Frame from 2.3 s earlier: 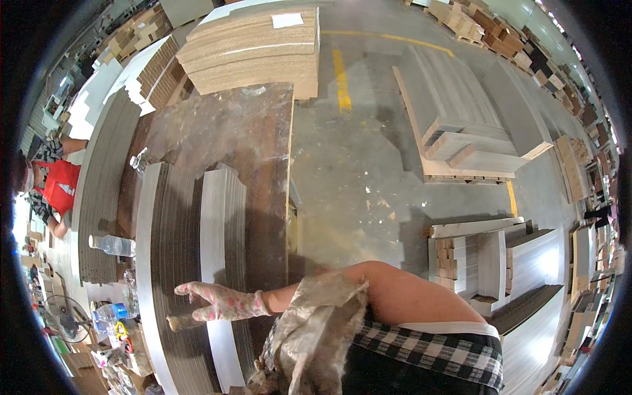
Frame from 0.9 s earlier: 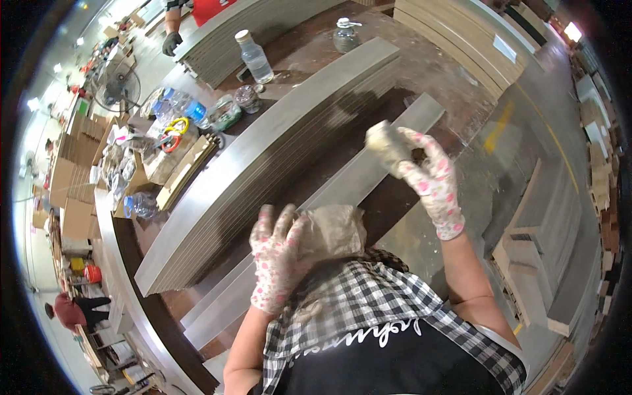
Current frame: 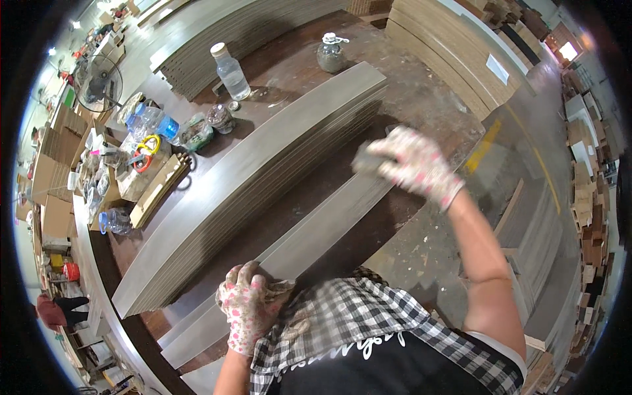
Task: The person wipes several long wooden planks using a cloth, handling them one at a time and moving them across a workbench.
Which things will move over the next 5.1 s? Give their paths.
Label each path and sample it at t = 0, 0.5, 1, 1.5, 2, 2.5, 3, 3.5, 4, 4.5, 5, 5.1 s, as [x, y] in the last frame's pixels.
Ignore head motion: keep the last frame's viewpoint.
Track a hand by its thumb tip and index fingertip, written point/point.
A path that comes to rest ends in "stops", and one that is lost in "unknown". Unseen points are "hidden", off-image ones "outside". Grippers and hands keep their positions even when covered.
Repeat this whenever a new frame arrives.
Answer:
grey sanding sponge block: [369, 161] [422, 114] [279, 248] [166, 345] [170, 332] [208, 298] [175, 358] [176, 359] [187, 350] [230, 317] [349, 225] [396, 195]
dirty beige cloth: [271, 290] [271, 293] [270, 343] [240, 338] [227, 335] [243, 342] [250, 356] [246, 358] [250, 358] [254, 358] [285, 329] [296, 323]
left hand: [282, 296]/[263, 280] [275, 300]/[261, 284] [261, 337]/[252, 332] [260, 339]/[253, 325] [246, 339]/[238, 326] [243, 339]/[237, 328] [246, 349]/[240, 341] [249, 357]/[241, 351] [250, 360]/[244, 351] [258, 358]/[257, 353] [285, 335]/[285, 329] [294, 328]/[295, 321]
right hand: [383, 170]/[375, 149] [429, 122]/[427, 108] [293, 259]/[281, 238] [173, 345]/[161, 334] [176, 334]/[162, 325] [217, 305]/[207, 289] [193, 361]/[177, 360] [195, 361]/[180, 362] [207, 354]/[193, 354] [252, 327]/[241, 320] [356, 244]/[359, 229] [391, 214]/[398, 198]

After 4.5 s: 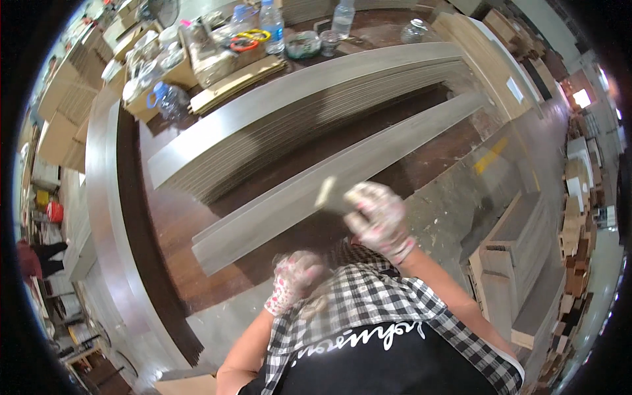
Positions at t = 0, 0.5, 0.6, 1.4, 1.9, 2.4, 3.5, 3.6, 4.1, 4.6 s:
grey sanding sponge block: [334, 196] [444, 132] [469, 123] [459, 127] [250, 268] [379, 110] [378, 115] [387, 108] [319, 143] [402, 112]
dirty beige cloth: [318, 278] [364, 237] [377, 230] [390, 228] [319, 290] [312, 191] [302, 203] [352, 175] [316, 186] [394, 152]
long grey wooden plank: [341, 178] [341, 178] [341, 178] [341, 178] [341, 178] [341, 178] [341, 178] [341, 178] [341, 178] [347, 154]
left hand: [321, 279]/[326, 269] [362, 245]/[366, 235] [373, 237]/[378, 227] [386, 239]/[391, 224] [315, 295]/[311, 284] [327, 173]/[312, 152] [313, 193]/[300, 167] [370, 161]/[345, 135] [292, 182]/[279, 161] [354, 177]/[338, 142]
right hand: [355, 212]/[355, 194] [447, 148]/[452, 135] [465, 136]/[471, 125] [456, 141]/[468, 123] [270, 272]/[251, 245] [388, 117]/[389, 94] [387, 124]/[395, 96] [395, 118]/[402, 91] [327, 153]/[356, 106] [401, 119]/[433, 91]

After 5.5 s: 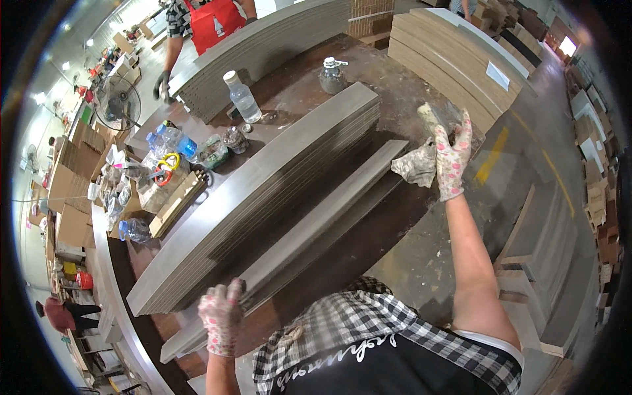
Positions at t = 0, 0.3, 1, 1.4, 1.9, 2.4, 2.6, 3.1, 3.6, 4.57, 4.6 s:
grey sanding sponge block: [434, 118] [415, 143] [301, 192] [374, 210] [391, 208] [340, 252] [282, 297] [188, 360] [204, 345] [260, 276] [250, 284]
dirty beige cloth: [416, 166] [395, 195] [314, 259] [299, 277] [326, 292] [312, 319] [277, 342] [241, 383] [241, 370] [269, 349] [267, 350]
long grey wooden plank: [304, 233] [304, 239] [253, 287] stops
left hand: [240, 302]/[235, 276] [263, 305]/[247, 274] [282, 285]/[242, 239] [280, 284]/[279, 260] [316, 290]/[306, 296] [298, 317]/[290, 324] [266, 338]/[262, 343] [233, 373]/[232, 367] [230, 366]/[231, 363] [261, 346]/[258, 344] [259, 347]/[256, 345]
right hand: [436, 129]/[460, 113] [421, 155]/[448, 128] [325, 204]/[355, 157] [379, 225]/[385, 202] [390, 220]/[404, 196] [340, 269]/[348, 243] [290, 311]/[283, 292] [202, 370]/[186, 357] [218, 355]/[204, 344] [271, 282]/[260, 266] [260, 289]/[249, 273]

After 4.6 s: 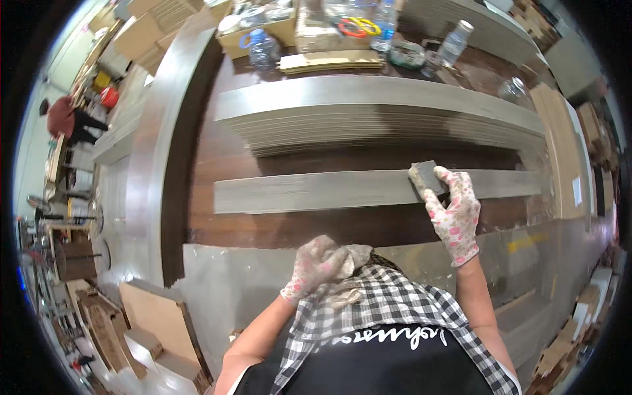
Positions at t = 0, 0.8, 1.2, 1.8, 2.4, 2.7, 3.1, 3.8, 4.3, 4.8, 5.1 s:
grey sanding sponge block: [427, 180] [217, 178] [221, 176] [333, 172] [470, 161] [519, 165] [529, 166] [541, 175] [507, 156] [504, 153] [511, 152]
dirty beige cloth: [350, 260] [288, 260] [285, 261] [298, 259] [406, 242] [444, 210] [436, 209] [470, 189] [306, 173] [270, 200] [446, 178]
left hand: [343, 252]/[336, 249] [279, 252]/[279, 243] [277, 253]/[276, 250] [291, 254]/[289, 248] [404, 236]/[395, 236] [454, 210]/[449, 200] [441, 206]/[437, 191] [460, 167]/[465, 147] [296, 192]/[292, 166] [293, 202]/[302, 169] [474, 195]/[473, 153]
right hand: [430, 190]/[440, 170] [233, 191]/[217, 180] [235, 181]/[229, 162] [342, 184]/[349, 163] [473, 170]/[480, 162] [516, 173]/[519, 162] [529, 169]/[533, 163] [542, 189]/[550, 176] [515, 163]/[520, 152] [510, 160]/[518, 149] [511, 165]/[519, 152]

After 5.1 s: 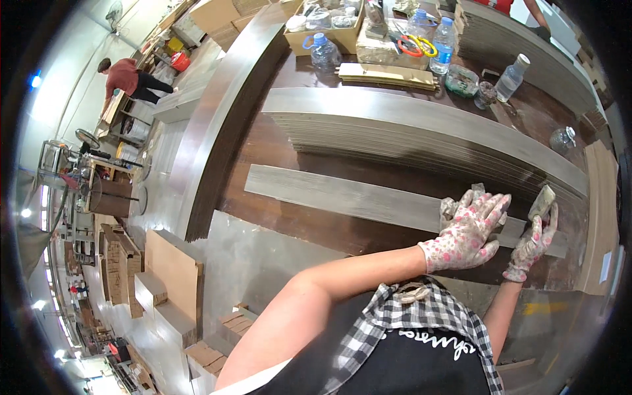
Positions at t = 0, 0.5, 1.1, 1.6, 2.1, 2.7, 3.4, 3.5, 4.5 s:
grey sanding sponge block: [542, 202] [437, 191] [562, 214] [567, 202] [501, 198] [273, 153] [331, 133] [367, 133] [499, 132]
dirty beige cloth: [464, 210] [479, 203] [559, 229] [537, 206] [433, 215] [292, 229] [350, 201] [340, 205] [293, 212]
long grey wooden plank: [410, 208] [410, 208] [410, 208] [410, 208] [410, 208] [410, 208] [410, 208] [410, 208] [364, 182]
left hand: [488, 236]/[497, 192] [387, 181]/[391, 154] [390, 195]/[390, 186] [506, 204]/[490, 165] [415, 232]/[431, 203] [281, 237]/[276, 217] [342, 220]/[347, 185] [351, 204]/[357, 175] [286, 224]/[281, 190]
right hand: [539, 217]/[551, 205] [449, 213]/[469, 190] [558, 226]/[570, 223] [561, 233]/[562, 211] [495, 217]/[509, 196] [282, 160]/[282, 137] [344, 140]/[339, 116] [381, 143]/[376, 116] [529, 176]/[536, 133]

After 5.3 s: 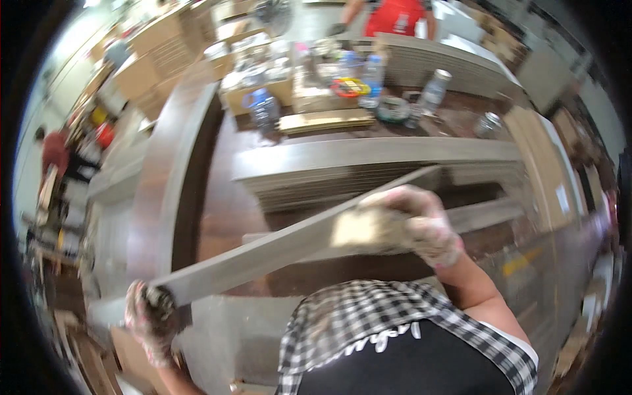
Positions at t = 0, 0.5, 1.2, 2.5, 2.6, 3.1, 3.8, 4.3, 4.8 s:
grey sanding sponge block: [363, 229] [411, 217] [365, 163] [412, 192] [426, 201] [507, 212] [435, 98] [390, 107] [412, 98]
dirty beige cloth: [160, 304] [159, 276] [157, 246] [192, 224] [269, 225] [425, 230] [451, 227] [456, 222] [454, 211]
long grey wooden plank: [301, 240] [316, 216] [168, 155] [206, 141] stops
left hand: [163, 300]/[140, 282] [166, 279]/[144, 256] [170, 247]/[156, 249] [185, 219]/[186, 211] [262, 214]/[260, 205] [428, 226]/[439, 209] [464, 214]/[456, 216] [469, 217]/[459, 215] [462, 199]/[459, 198]
right hand: [420, 225]/[382, 198] [442, 219]/[405, 192] [397, 169]/[378, 151] [422, 204]/[416, 183] [435, 216]/[431, 194] [504, 224]/[505, 209] [444, 108]/[437, 94] [397, 111]/[394, 101] [460, 147]/[468, 156]

